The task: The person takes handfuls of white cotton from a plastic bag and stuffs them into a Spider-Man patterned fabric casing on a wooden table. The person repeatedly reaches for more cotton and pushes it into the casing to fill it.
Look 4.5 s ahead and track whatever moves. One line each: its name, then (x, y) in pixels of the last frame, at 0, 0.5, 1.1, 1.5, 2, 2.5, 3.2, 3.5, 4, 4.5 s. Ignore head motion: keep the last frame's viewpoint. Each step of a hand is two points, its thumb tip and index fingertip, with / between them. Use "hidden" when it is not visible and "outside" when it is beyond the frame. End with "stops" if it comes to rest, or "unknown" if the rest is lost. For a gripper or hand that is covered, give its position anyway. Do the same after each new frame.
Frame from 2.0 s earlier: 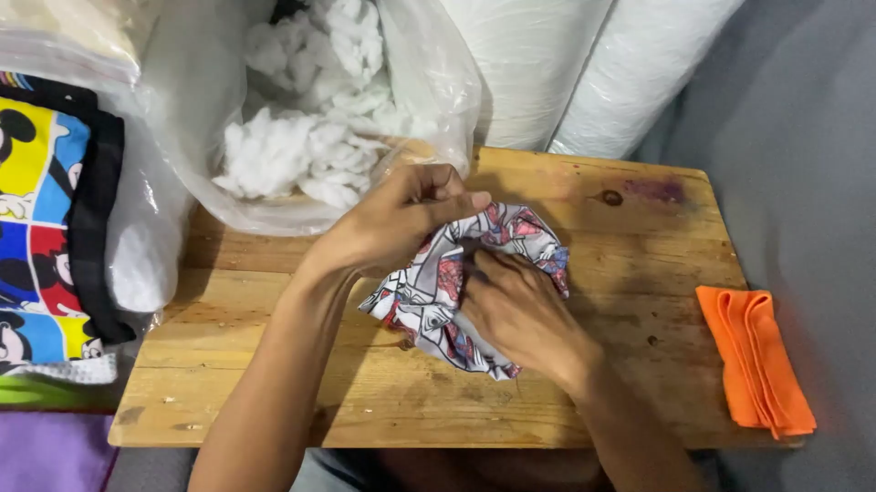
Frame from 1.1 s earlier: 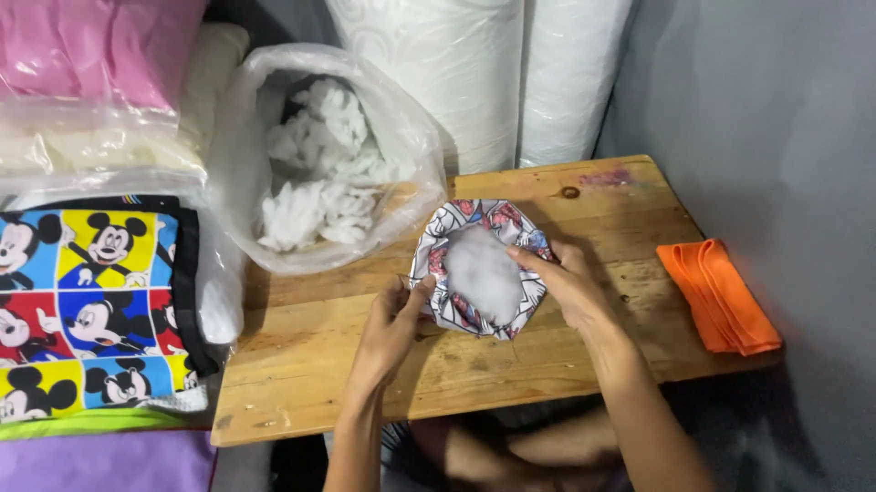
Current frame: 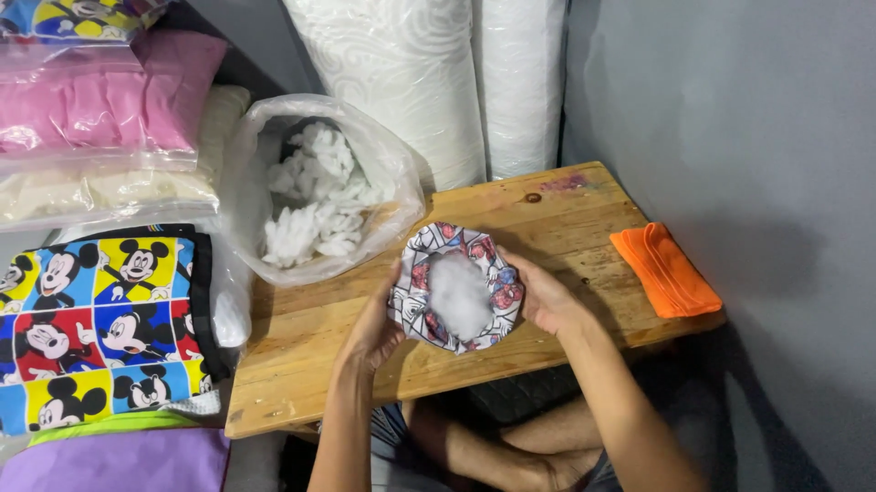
Spider-Man patterned fabric casing: (457, 287) (451, 292) (447, 289) (450, 294) (435, 295) (439, 288) (445, 284) stops
left hand: (401, 259)/(427, 283) (402, 287)/(403, 271) (421, 281)/(416, 289) (405, 295)/(398, 292) (399, 286)/(391, 276) (444, 306)/(436, 294) (410, 332)/(413, 295) (420, 338)/(415, 309) (423, 337)/(424, 287) (427, 325)/(419, 291)
right hand: (492, 239)/(484, 259) (489, 275)/(496, 275) (484, 275)/(483, 261) (496, 276)/(507, 264) (461, 301)/(464, 296) (446, 298)/(441, 284) (478, 320)/(460, 294) (469, 336)/(466, 296) (455, 342)/(448, 283) (463, 330)/(450, 285)

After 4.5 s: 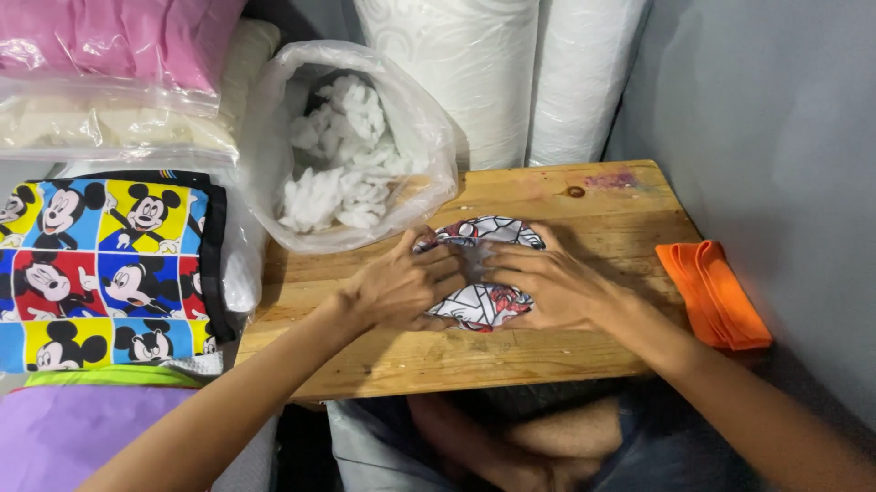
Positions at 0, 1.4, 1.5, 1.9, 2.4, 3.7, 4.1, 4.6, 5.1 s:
handful of white cotton: (331, 198) (331, 198) (331, 198) (331, 198) (331, 198) (406, 171) (405, 192) (407, 202) (421, 141)
left hand: (457, 323)/(453, 285) (435, 271)/(415, 230) (443, 262)/(417, 231) (410, 229)/(405, 226) (376, 214)/(340, 156) (423, 189)/(400, 147) (365, 181)/(360, 160) (368, 199)/(360, 180) (361, 150)/(364, 114)
right hand: (496, 334)/(488, 282) (539, 283)/(549, 250) (539, 272)/(561, 229) (534, 257)/(542, 221) (568, 201)/(562, 196) (410, 158)/(398, 135) (421, 170)/(409, 161) (430, 193)/(412, 179) (436, 135)/(434, 111)

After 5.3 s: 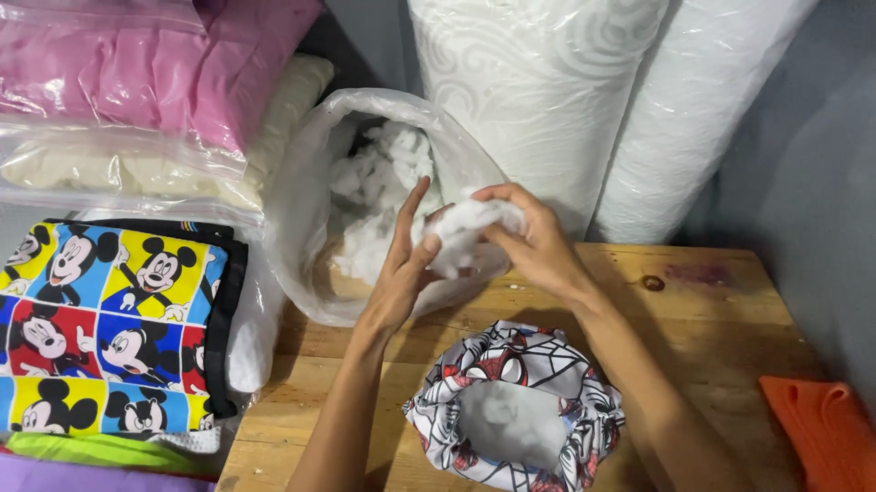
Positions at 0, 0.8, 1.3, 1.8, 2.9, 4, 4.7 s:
handful of white cotton: (463, 230) (455, 243) (442, 237) (408, 242) (454, 252) (458, 240) (457, 245)
left hand: (427, 232)/(409, 180) (453, 232)/(452, 224) (427, 225)/(428, 223) (402, 231)/(402, 222) (455, 234)/(454, 227) (468, 242)/(471, 253) (422, 209)/(442, 240)
right hand: (478, 236)/(470, 199) (493, 234)/(490, 200) (486, 226)/(497, 206) (546, 324)/(533, 308) (476, 239)/(467, 222) (510, 190)/(511, 192) (527, 193)/(528, 196)

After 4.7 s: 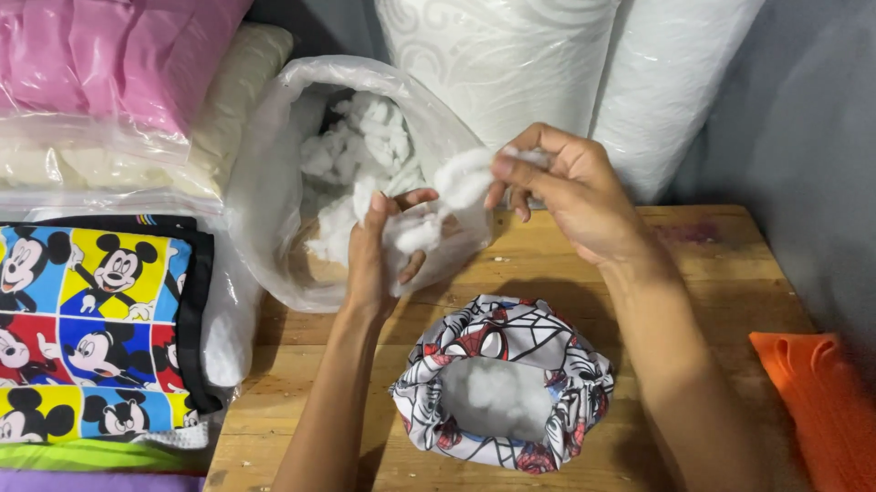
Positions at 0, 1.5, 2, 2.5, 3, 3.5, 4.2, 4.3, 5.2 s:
handful of white cotton: (422, 223) (351, 215) (347, 216) (384, 230) (414, 241) (396, 235) (421, 244) (421, 247) (429, 246)
left hand: (383, 186)/(410, 218) (371, 189)/(354, 214) (376, 193)/(355, 218) (399, 197)/(375, 225) (420, 204)/(421, 225) (397, 222)/(392, 225) (425, 229)/(401, 211) (438, 215)/(409, 194) (446, 226)/(443, 212)
right hand: (494, 161)/(496, 164) (503, 366)/(504, 372) (531, 386)/(523, 404) (488, 312)/(472, 299) (479, 233)/(472, 217) (518, 390)/(532, 411) (449, 270)/(457, 221) (442, 264)/(445, 224) (473, 225)/(471, 177)

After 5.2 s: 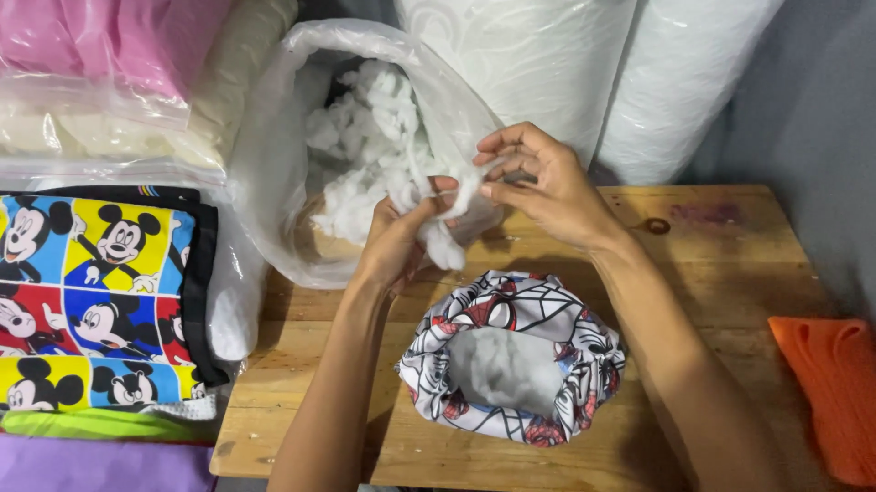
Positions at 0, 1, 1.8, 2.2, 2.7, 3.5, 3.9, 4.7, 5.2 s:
handful of white cotton: (438, 219) (355, 197) (389, 187) (421, 213) (397, 210) (441, 194) (381, 186) (440, 191) (370, 191)
left hand: (457, 198)/(453, 185) (370, 174)/(375, 172) (386, 173)/(401, 160) (441, 189)/(418, 174) (398, 170)/(390, 170) (471, 197)/(461, 175) (394, 159)/(400, 160) (458, 193)/(456, 186) (373, 161)/(388, 169)
right hand: (485, 196)/(483, 145) (512, 190)/(516, 165) (518, 351)/(491, 355) (438, 272)/(432, 177) (456, 231)/(458, 222) (462, 204)/(457, 184) (490, 185)/(479, 169) (466, 243)/(456, 166) (514, 194)/(512, 131)

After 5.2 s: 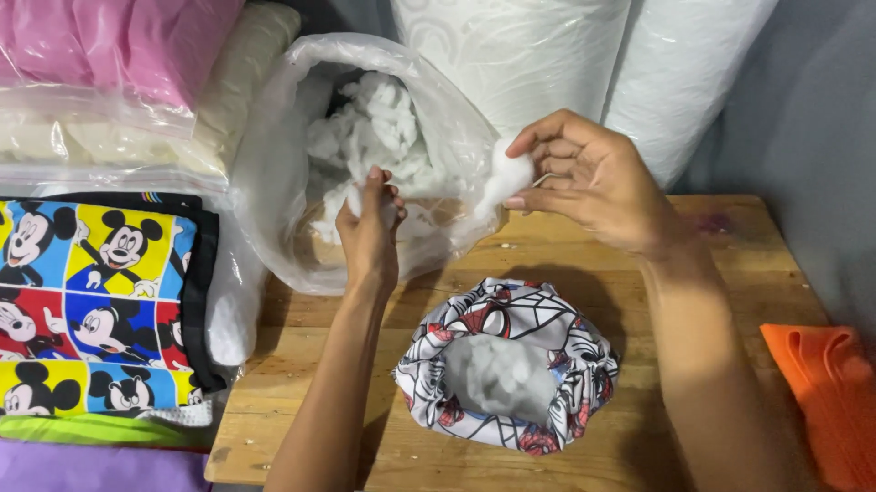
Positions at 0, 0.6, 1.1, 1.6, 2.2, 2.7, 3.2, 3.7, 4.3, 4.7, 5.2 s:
handful of white cotton: (372, 200) (405, 204) (426, 203) (450, 202) (445, 206) (447, 202) (402, 209) (393, 203) (411, 197) (444, 199) (377, 197)
left hand: (375, 170)/(390, 178) (379, 185)/(386, 187) (413, 176)/(439, 172) (429, 185)/(442, 192) (397, 180)/(446, 168) (451, 188)/(450, 203) (409, 178)/(411, 186) (396, 175)/(371, 214) (431, 192)/(421, 182) (462, 209)/(457, 204) (374, 174)/(375, 174)
right hand: (513, 205)/(511, 144) (493, 361)/(469, 384) (484, 239)/(468, 198) (484, 178)/(481, 164) (476, 192)/(486, 178) (476, 190)/(477, 169) (485, 193)/(478, 182) (484, 333)/(461, 327) (492, 393)/(489, 406) (458, 216)/(476, 174) (528, 251)/(534, 215)

